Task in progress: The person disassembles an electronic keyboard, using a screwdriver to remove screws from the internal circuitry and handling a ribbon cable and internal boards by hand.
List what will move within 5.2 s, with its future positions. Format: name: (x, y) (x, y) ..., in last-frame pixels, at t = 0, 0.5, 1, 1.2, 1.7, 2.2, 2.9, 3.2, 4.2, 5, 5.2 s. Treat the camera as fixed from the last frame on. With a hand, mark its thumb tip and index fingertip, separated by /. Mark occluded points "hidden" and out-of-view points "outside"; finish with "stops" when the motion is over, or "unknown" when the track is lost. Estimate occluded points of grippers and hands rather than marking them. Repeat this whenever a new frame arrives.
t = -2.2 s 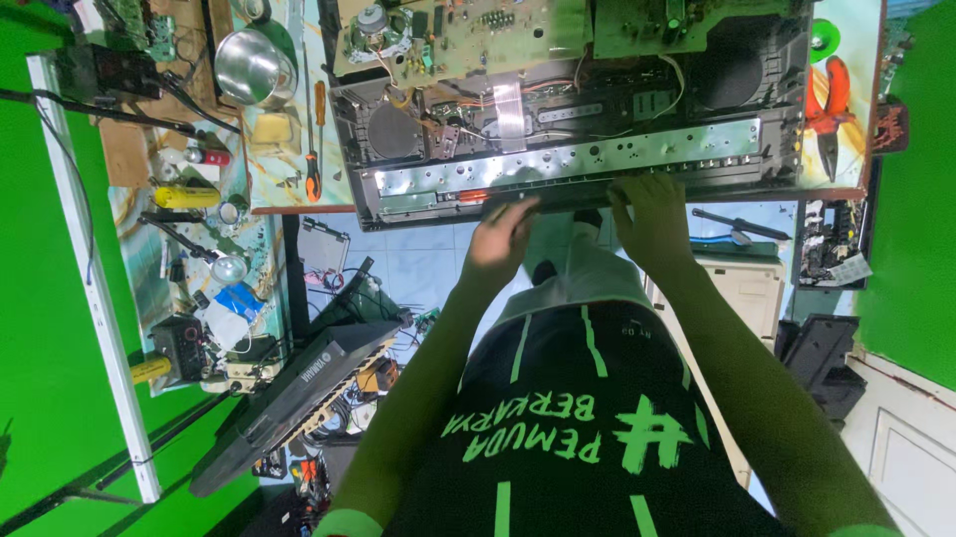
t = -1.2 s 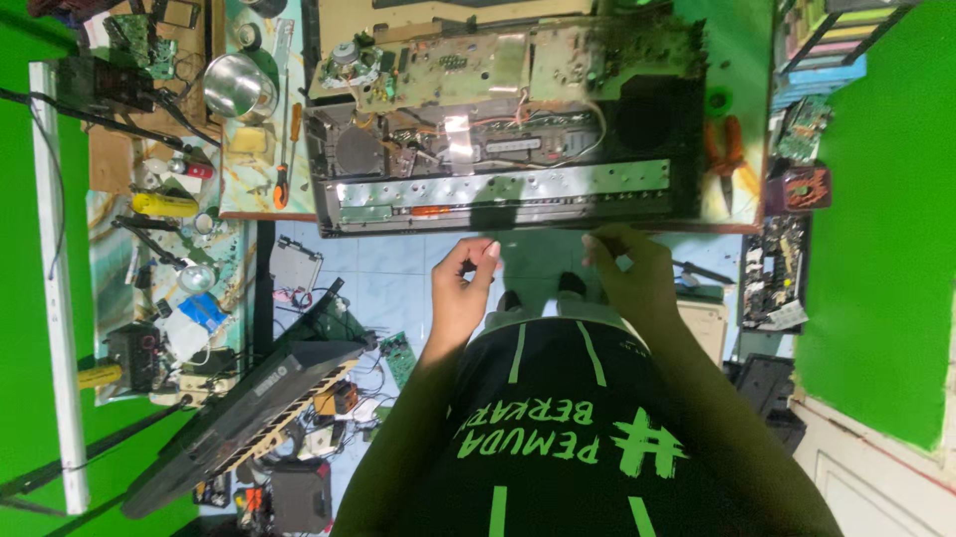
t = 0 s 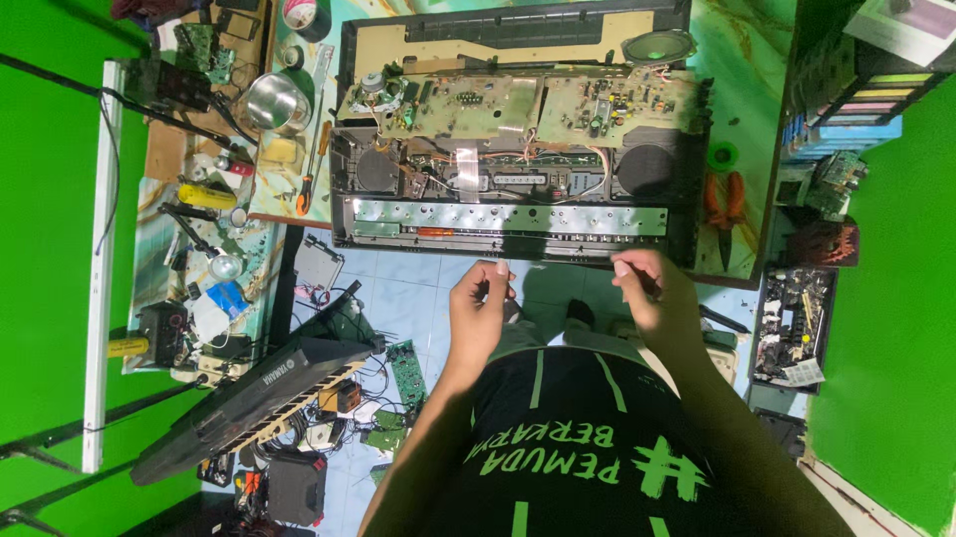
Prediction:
small brown circuit board with orange wires: (417, 180) (417, 180) (417, 180) (417, 180) (417, 180) (417, 180) hidden hidden hidden (433, 203) (423, 210)
left hand: (506, 267)/(512, 274) (497, 270)/(498, 267) (498, 265)/(503, 273) (503, 268)/(506, 264) (512, 270)/(517, 269) (471, 250)/(470, 239) (449, 233)/(450, 234) (448, 218)/(461, 210) (445, 233)/(464, 229) (449, 236)/(438, 216) (449, 233)/(440, 217)
right hand: (620, 271)/(617, 261) (610, 264)/(604, 260) (606, 259)/(608, 253) (609, 262)/(609, 254) (617, 267)/(617, 263) (597, 238)/(597, 212) (530, 227)/(534, 225) (538, 225)/(538, 224) (540, 238)/(542, 237) (471, 221)/(460, 201) (464, 218)/(451, 203)

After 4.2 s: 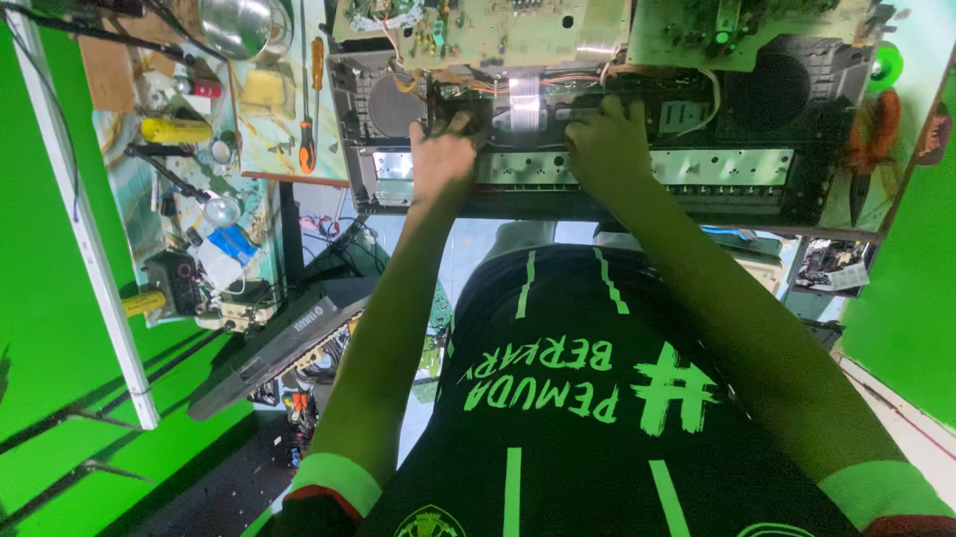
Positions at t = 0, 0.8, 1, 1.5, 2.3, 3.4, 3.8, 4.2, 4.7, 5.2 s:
left hand: (461, 147)/(480, 140) (468, 154)/(452, 129) (467, 149)/(455, 130) (443, 139)/(436, 123) (467, 142)/(469, 149) (478, 176)/(479, 152) (469, 171)/(467, 138) (476, 160)/(468, 123) (480, 165)/(476, 123) (484, 174)/(472, 122)
right hand: (574, 146)/(576, 145) (495, 134)/(480, 109) (485, 130)/(467, 112) (486, 142)/(492, 142) (495, 149)/(478, 135) (504, 145)/(506, 139) (506, 149)/(498, 142) (494, 149)/(481, 140) (504, 150)/(490, 132) (494, 158)/(488, 130)

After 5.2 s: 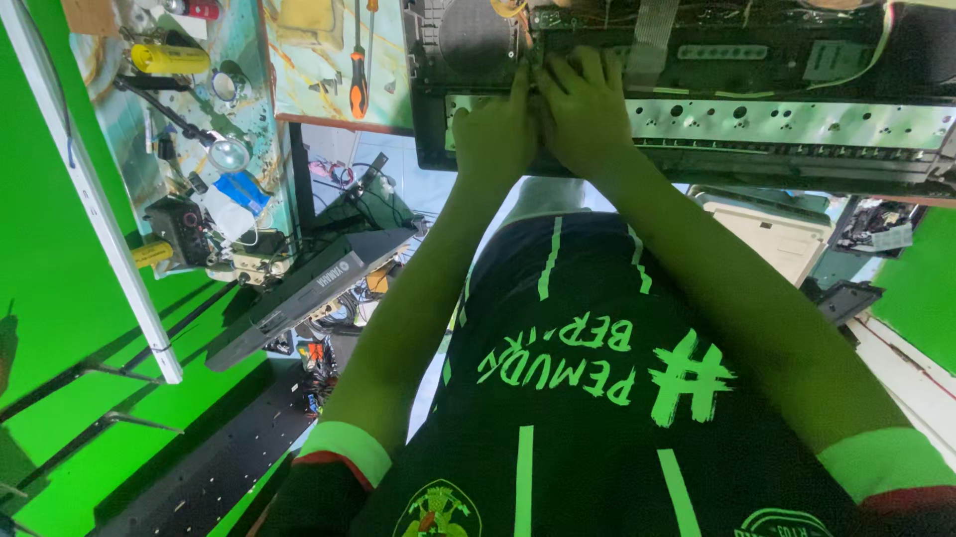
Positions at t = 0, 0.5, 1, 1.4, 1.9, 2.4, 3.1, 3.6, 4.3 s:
left hand: (526, 120)/(518, 58) (524, 114)/(513, 53) (507, 116)/(517, 50) (512, 111)/(518, 52) (506, 109)/(522, 52) (511, 103)/(518, 49) (518, 100)/(523, 47) (522, 100)/(510, 46) (686, 77)/(681, 74)
right hand: (542, 102)/(539, 68) (532, 101)/(536, 62) (529, 102)/(538, 65) (538, 107)/(539, 80) (531, 106)/(534, 77) (534, 105)/(537, 68) (533, 115)/(536, 62) (563, 101)/(558, 61) (786, 70)/(793, 47)

